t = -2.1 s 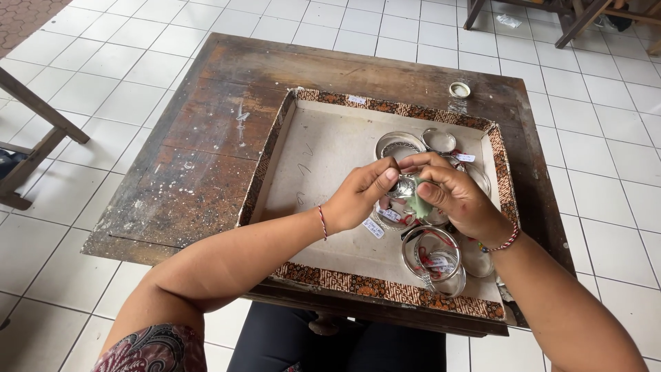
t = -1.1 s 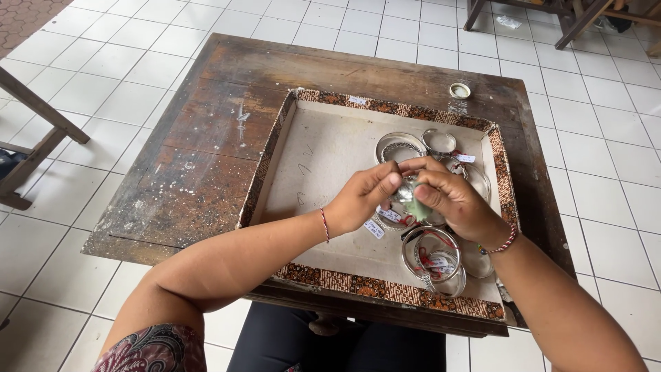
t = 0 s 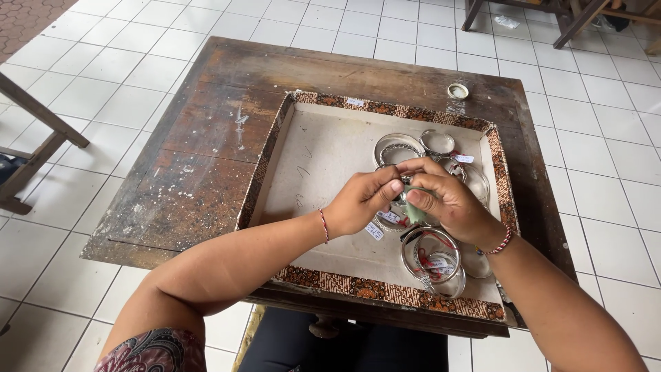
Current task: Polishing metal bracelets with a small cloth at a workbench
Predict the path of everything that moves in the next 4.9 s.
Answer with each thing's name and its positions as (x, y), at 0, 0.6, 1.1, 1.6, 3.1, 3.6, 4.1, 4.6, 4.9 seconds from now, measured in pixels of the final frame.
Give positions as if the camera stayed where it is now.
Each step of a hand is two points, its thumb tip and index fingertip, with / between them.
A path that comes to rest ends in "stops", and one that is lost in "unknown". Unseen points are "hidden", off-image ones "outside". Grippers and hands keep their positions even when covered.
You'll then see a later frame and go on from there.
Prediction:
right hand: (411, 190)/(416, 212) (415, 184)/(417, 205) (418, 185)/(420, 209) (414, 188)/(419, 211) (415, 191)/(418, 209) (416, 191)/(422, 209) (415, 191)/(421, 215) (410, 201)/(416, 204) (425, 200)/(425, 207)

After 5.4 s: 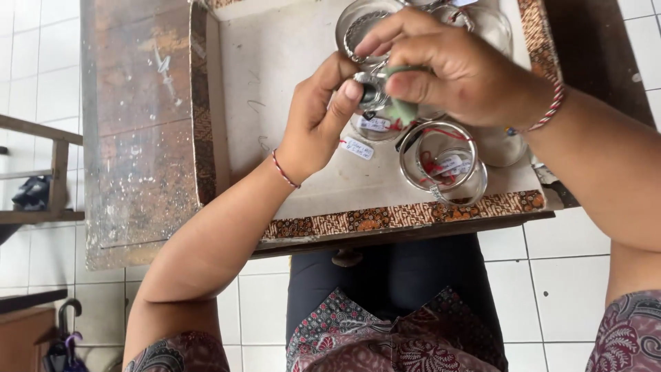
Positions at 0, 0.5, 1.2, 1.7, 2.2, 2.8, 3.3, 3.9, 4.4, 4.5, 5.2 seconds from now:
small green polishing cloth: (403, 95) (397, 113) (390, 112) (391, 105) (387, 108) (390, 197) (407, 168) (395, 140) (412, 233) (412, 242) (393, 180)
wide silver cuff bracelet: (370, 91) (365, 108) (359, 109) (360, 105) (358, 105) (368, 166) (363, 169) (379, 192) (382, 199) (382, 211) (389, 197)
bunch of round silver bangles: (440, 158) (440, 158) (440, 158) (440, 158) (440, 158) (432, 171) (424, 184) (399, 100) (396, 128) stops
left hand: (354, 85)/(354, 97) (357, 111)/(357, 112) (338, 108)/(354, 106) (339, 105)/(353, 105) (338, 109)/(349, 106) (337, 154)/(360, 160) (328, 163)/(358, 172) (347, 175)/(368, 190) (350, 183)/(371, 200) (349, 195)/(372, 212) (383, 193)/(377, 185)
right hand: (393, 85)/(401, 110) (379, 111)/(398, 115) (382, 107)/(396, 115) (382, 99)/(394, 111) (377, 103)/(381, 111) (376, 189)/(394, 198) (413, 156)/(422, 167) (386, 128)/(395, 134) (408, 207)/(407, 216) (411, 222)/(407, 228) (408, 186)/(407, 171)

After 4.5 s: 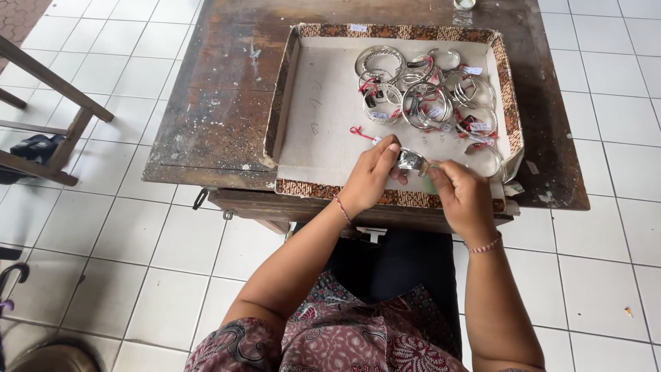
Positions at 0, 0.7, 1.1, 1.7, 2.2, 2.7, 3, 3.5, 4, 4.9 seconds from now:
small green polishing cloth: (430, 183) (420, 145) (425, 157) (417, 170) (416, 182) (420, 172) (418, 176) (416, 188) (421, 192) (417, 195)
wide silver cuff bracelet: (411, 161) (415, 159) (415, 160) (410, 164) (409, 179) (413, 162) (408, 166) (402, 178) stops
left hand: (393, 143)/(402, 164) (413, 152)/(406, 152) (409, 153)/(403, 159) (410, 157)/(414, 158) (407, 173)/(410, 174) (409, 153)/(416, 149) (407, 166)/(410, 163) (402, 172)/(405, 173) (408, 182)/(413, 163) (405, 182)/(410, 163)
right hand: (433, 163)/(426, 176) (431, 150)/(431, 141) (432, 157)/(437, 156) (421, 168)/(424, 175) (422, 181)/(423, 190) (425, 171)/(421, 173) (421, 176)/(420, 178) (420, 189)/(419, 186) (428, 187)/(422, 190) (422, 191)/(417, 193)

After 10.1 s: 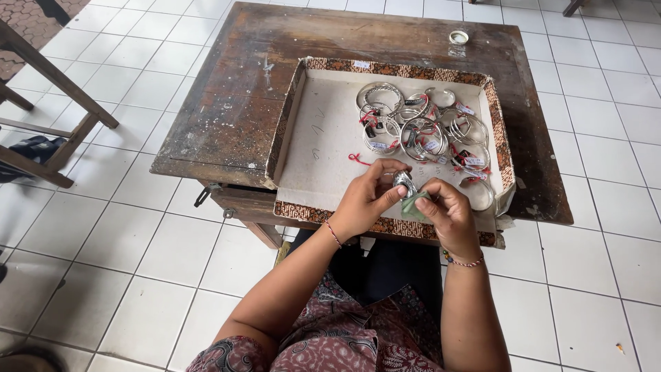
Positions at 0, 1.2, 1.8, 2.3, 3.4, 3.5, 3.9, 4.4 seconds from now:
wide silver cuff bracelet: (404, 185) (409, 193) stops
left hand: (402, 189)/(402, 167) (416, 202)/(423, 168) (420, 221)/(425, 172) (416, 222)/(428, 174) (417, 216)/(423, 171) (409, 212)/(418, 168) (410, 210)/(423, 175) (409, 213)/(419, 169)
right hand: (420, 196)/(419, 201) (421, 195)/(418, 201) (433, 193)/(426, 200) (434, 194)/(426, 201) (427, 198)/(423, 201) (421, 203)/(421, 199) (420, 200)/(418, 202) (421, 206)/(421, 202)

